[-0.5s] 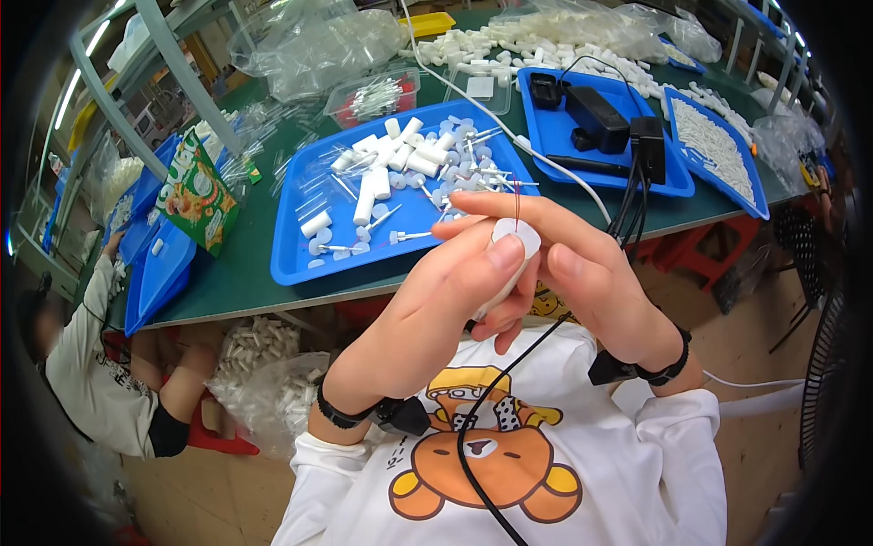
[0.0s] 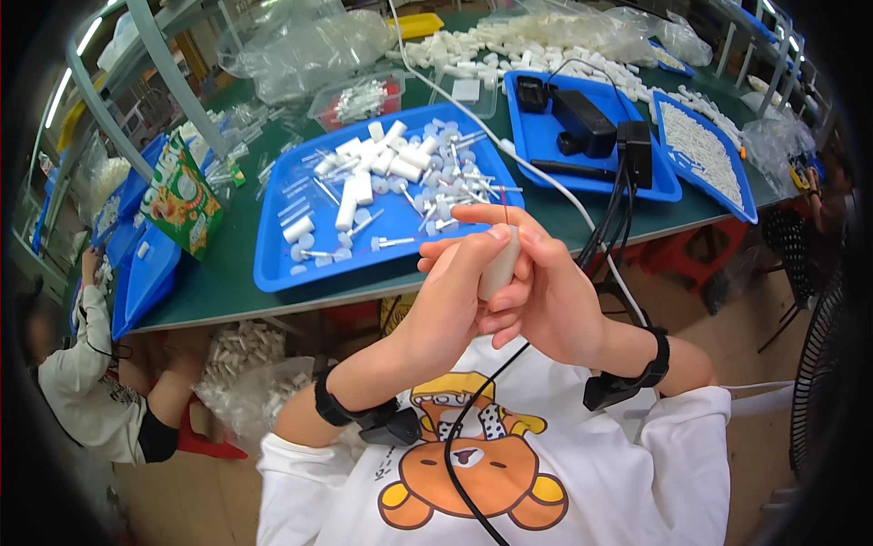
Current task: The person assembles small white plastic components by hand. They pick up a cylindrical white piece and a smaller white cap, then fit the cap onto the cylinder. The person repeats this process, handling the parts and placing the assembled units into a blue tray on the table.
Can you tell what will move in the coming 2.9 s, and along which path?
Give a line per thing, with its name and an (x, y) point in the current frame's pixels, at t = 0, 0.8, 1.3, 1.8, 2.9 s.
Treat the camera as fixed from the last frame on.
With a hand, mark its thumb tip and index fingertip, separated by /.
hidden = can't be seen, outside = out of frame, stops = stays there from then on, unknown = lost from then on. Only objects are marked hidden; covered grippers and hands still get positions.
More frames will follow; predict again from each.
white plastic cylinder with cap: (499, 262) (475, 292) (475, 288) (473, 286) (460, 314)
left hand: (492, 227)/(520, 280) (484, 301)/(498, 313) (483, 297)/(495, 305) (485, 299)/(496, 300) (456, 315)/(471, 329)
right hand: (525, 222)/(454, 218) (453, 296)/(464, 318) (449, 288)/(447, 317) (448, 287)/(460, 316) (465, 377)/(470, 313)

